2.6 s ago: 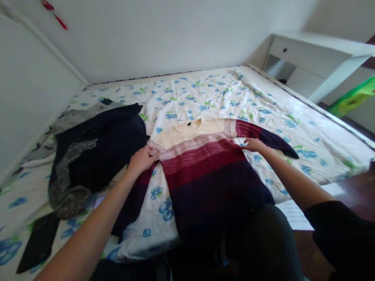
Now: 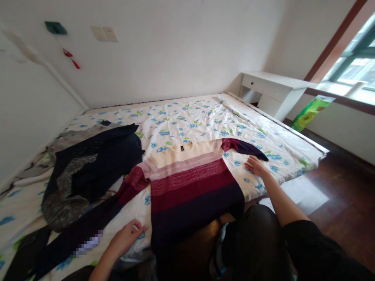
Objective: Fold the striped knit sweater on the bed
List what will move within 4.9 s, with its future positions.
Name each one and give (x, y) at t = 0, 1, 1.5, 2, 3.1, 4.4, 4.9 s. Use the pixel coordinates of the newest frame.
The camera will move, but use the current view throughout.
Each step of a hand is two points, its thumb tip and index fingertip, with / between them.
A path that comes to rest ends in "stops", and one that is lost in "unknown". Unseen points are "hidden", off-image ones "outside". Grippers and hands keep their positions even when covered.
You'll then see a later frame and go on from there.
right hand: (247, 159)/(248, 157) (263, 150)/(265, 150) (215, 143)/(215, 134) (217, 170)/(214, 164) (224, 161)/(222, 161) (212, 169)/(211, 162) (204, 177)/(201, 173)

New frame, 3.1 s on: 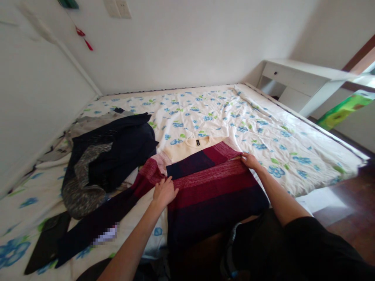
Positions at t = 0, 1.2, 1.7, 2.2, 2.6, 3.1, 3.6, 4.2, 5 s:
left hand: (175, 188)/(175, 185) (88, 223)/(87, 223) unknown
right hand: (242, 158)/(239, 157) (231, 166)/(228, 158) (222, 174)/(218, 169) (223, 170)/(220, 166) (227, 170)/(224, 167) (228, 152)/(229, 147) (233, 146)/(233, 144) (240, 154)/(236, 152) unknown

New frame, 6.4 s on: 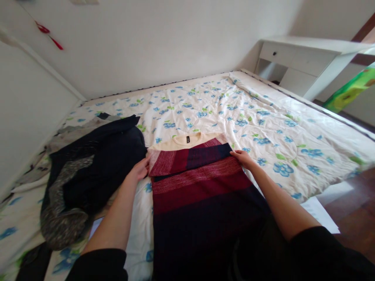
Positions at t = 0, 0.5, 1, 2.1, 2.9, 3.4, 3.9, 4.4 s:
striped knit sweater: (199, 187) (199, 187) (196, 182) (198, 193) (198, 194) (199, 196) (201, 198) (199, 195)
right hand: (227, 152)/(231, 156) (225, 142)/(230, 142) (218, 130)/(222, 129) (241, 175)/(244, 168) (237, 177)/(239, 177) (238, 193)/(241, 185) (242, 193)/(245, 185) (243, 191)/(251, 188)

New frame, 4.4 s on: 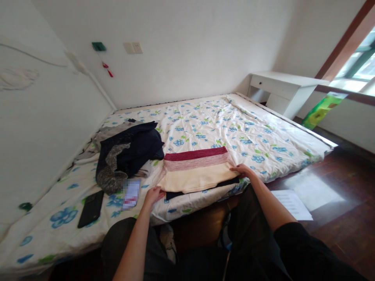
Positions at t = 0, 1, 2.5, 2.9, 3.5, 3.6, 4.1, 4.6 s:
left hand: (166, 188)/(162, 188) (165, 185)/(162, 186) (163, 181)/(162, 185) (167, 183)/(165, 184) (172, 183)/(168, 184) (169, 183)/(165, 182) (174, 193)/(179, 189) (181, 174)/(181, 176)
right hand: (229, 170)/(235, 170) (233, 166)/(235, 164) (228, 162)/(230, 163) (225, 164)/(226, 166) (229, 166)/(231, 166) (230, 166)/(231, 164) (225, 167)/(221, 166) (223, 162)/(222, 162)

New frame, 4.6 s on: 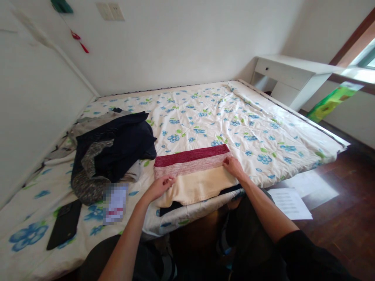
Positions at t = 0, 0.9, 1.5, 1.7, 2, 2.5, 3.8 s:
left hand: (177, 180)/(176, 181) (176, 172)/(172, 162) (168, 165)/(167, 158) stops
right hand: (225, 162)/(224, 162) (175, 165)/(174, 158) (172, 164)/(171, 157) (171, 164)/(170, 158) (181, 163)/(183, 154) (201, 156)/(204, 149) (179, 162)/(181, 154)

